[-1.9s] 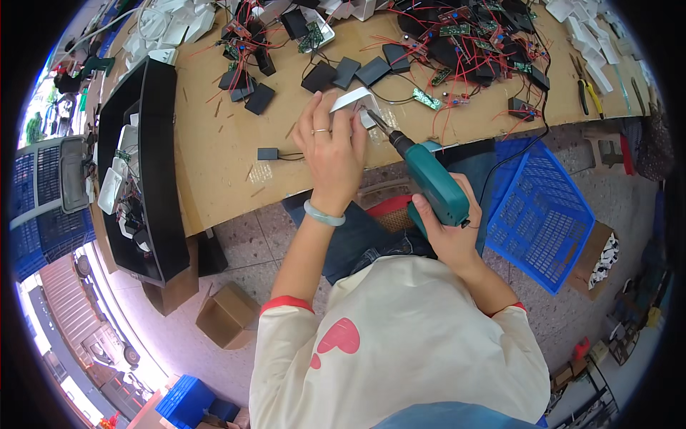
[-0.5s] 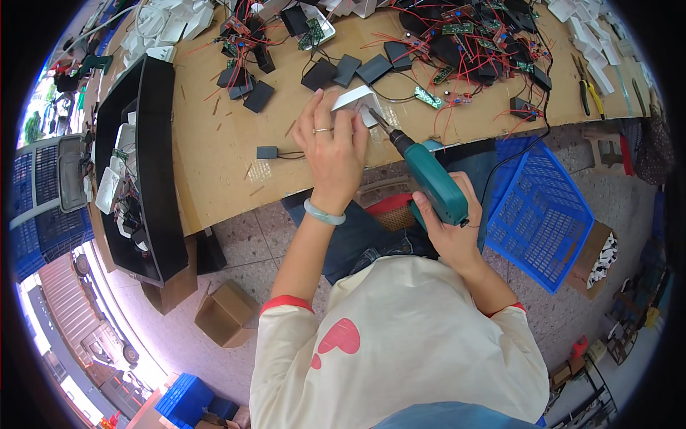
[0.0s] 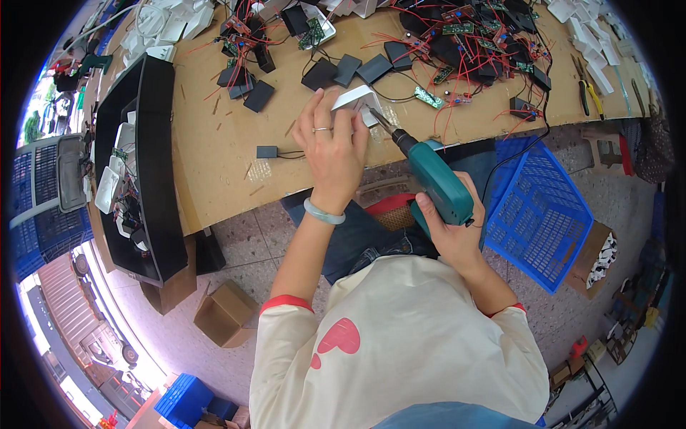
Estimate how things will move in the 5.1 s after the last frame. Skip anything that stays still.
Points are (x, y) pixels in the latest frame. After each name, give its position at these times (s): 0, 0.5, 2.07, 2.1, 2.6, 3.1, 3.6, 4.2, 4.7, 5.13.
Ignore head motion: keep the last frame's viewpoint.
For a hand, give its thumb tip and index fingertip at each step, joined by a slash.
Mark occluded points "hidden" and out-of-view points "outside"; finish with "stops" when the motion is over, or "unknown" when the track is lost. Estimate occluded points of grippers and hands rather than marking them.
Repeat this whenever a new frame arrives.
green soldering gun: (438, 181) (435, 179) (442, 181) (442, 182) (459, 191) (467, 188) (499, 175) (508, 182) (522, 99) (513, 87)
white plastic casing with wired battery: hidden hidden (355, 104) (355, 104) (355, 103) (344, 102) (78, 222) hidden hidden hidden
right hand: (418, 195)/(433, 187) (418, 193)/(429, 184) (421, 196)/(433, 184) (421, 196)/(433, 184) (430, 202)/(442, 188) (435, 203)/(446, 187) (471, 184)/(476, 167) (482, 186)/(490, 169) (543, 145)/(520, 114) (533, 174)/(511, 149)

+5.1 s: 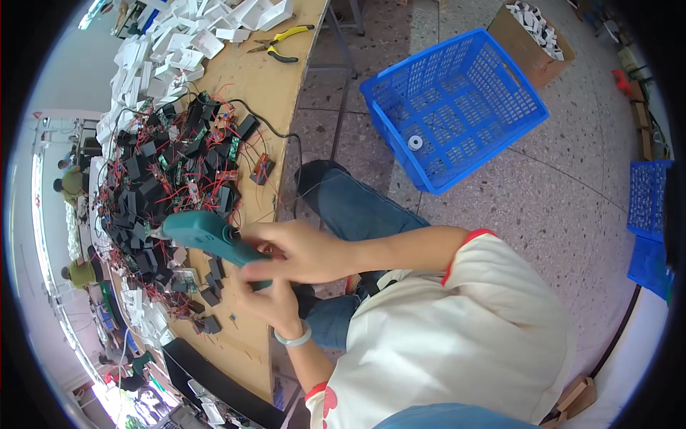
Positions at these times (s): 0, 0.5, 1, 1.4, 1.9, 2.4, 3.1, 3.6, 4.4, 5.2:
green soldering gun: (206, 235) (194, 241) (174, 222) (139, 286) (135, 279) (141, 278) (201, 224) (196, 241) (179, 265) (182, 266)
solder wire: (292, 204) (318, 171) (319, 173) (319, 175) (330, 166) (418, 124) hidden hidden hidden hidden
green plastic spool cover: hidden hidden hidden hidden hidden hidden (225, 315) (228, 332) (210, 346) (211, 343)
left hand: (269, 255)/(253, 258) (269, 250)/(242, 252) (235, 228)/(228, 234) (179, 273)/(178, 277) (175, 270)/(174, 276) (192, 271)/(187, 280) (264, 266)/(229, 271) (217, 302)/(221, 277) (204, 315)/(216, 304) (208, 312)/(216, 301)
right hand: (256, 252)/(252, 244) (442, 80)/(435, 78) unknown

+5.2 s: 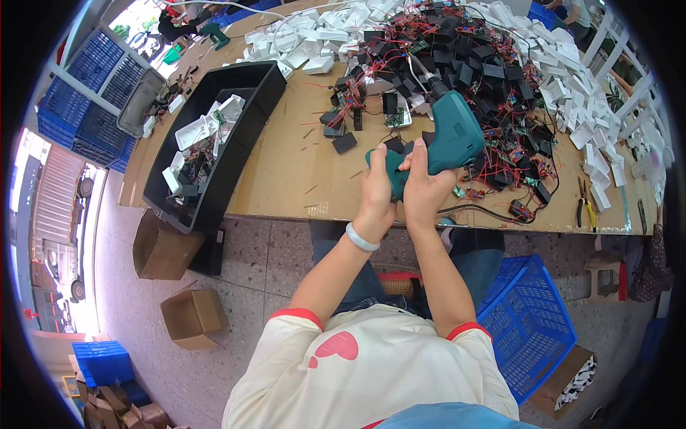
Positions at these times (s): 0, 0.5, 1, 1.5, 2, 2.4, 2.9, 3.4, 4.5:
green soldering gun: (453, 132) (445, 139) (441, 139) (485, 160) (519, 168) (529, 171) (510, 176) (520, 176) (515, 215)
green plastic spool cover: (386, 169) (391, 168) (395, 165) (279, 125) (271, 152) stops
white plastic casing: hidden hidden hidden hidden hidden hidden (314, 73) (349, 110) (384, 179)
white plastic casing: hidden hidden hidden hidden hidden hidden (310, 80) (345, 138) (374, 120)
left hand: (379, 145)/(394, 157) (376, 145)/(391, 157) (376, 144)/(391, 157) (283, 115)/(282, 126) (325, 67)/(297, 52) (343, 54)/(336, 36) (301, 91)/(292, 80) (333, 113)/(326, 113) (371, 173)/(375, 163)
right hand: (418, 140)/(418, 148) (415, 147)/(411, 162) (417, 146)/(410, 156) (449, 164)/(442, 181) (489, 175)/(484, 184) (499, 180)/(496, 186) (481, 186)/(478, 195) (493, 193)/(492, 198) (480, 222)/(472, 233)

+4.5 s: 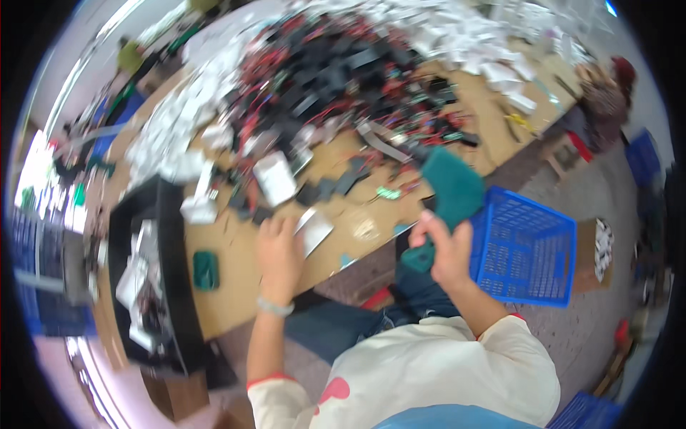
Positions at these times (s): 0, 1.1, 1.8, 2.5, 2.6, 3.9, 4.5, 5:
green soldering gun: (451, 186) (456, 160) (453, 156) (459, 178) (461, 177) (460, 206) (459, 198) (445, 224)
circuit board with wires and black battery: hidden hidden (235, 83) (166, 152) (164, 157) (281, 258) hidden hidden
left hand: (297, 234)/(295, 222) (143, 428)/(132, 422) (230, 76)/(234, 83) (141, 147)/(148, 139) (140, 158)/(147, 149) (332, 240)/(326, 225) (306, 249)/(299, 246) (313, 246)/(310, 246)
right hand: (423, 215)/(423, 229) (427, 193)/(429, 196) (432, 185)/(432, 182) (437, 208)/(438, 205) (436, 209)/(437, 206) (437, 233)/(437, 216) (436, 224)/(434, 210) (424, 252)/(424, 230)

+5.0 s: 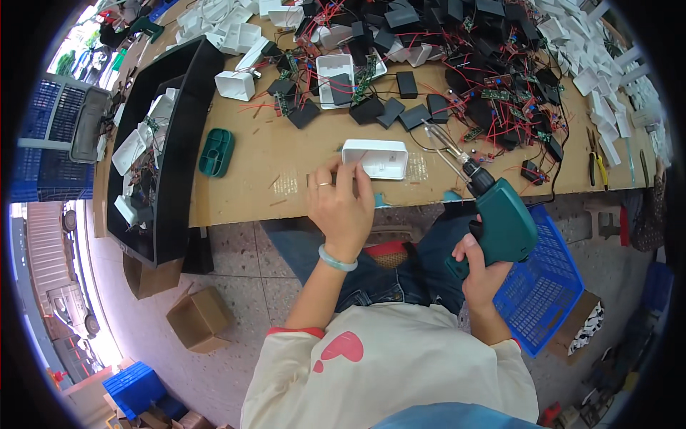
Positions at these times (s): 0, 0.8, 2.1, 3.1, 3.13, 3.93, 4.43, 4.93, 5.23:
green soldering gun: (504, 221) (490, 243) (449, 238) stops
left hand: (355, 167)/(351, 165) (377, 168)/(372, 163) (380, 167)/(376, 160) stops
right hand: (468, 236)/(479, 214) (457, 257)/(469, 240) (427, 253)/(438, 236) stops

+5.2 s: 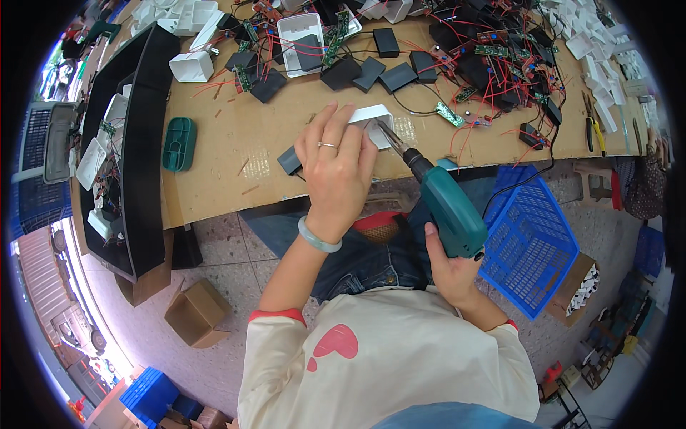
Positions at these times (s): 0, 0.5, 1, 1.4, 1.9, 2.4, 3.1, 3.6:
green soldering gun: (452, 211) (460, 221) (476, 227) (486, 222) (474, 211) (456, 187) (451, 182) (451, 181)
white plastic casing: (369, 124) (367, 123) (365, 122) (351, 97) (360, 104) stops
right hand: (428, 228)/(439, 211) (432, 234)/(440, 221) (442, 237)/(452, 221) (449, 230)/(459, 217) (443, 223)/(452, 207) (431, 205)/(441, 189) (430, 200)/(437, 184) (431, 202)/(437, 185)

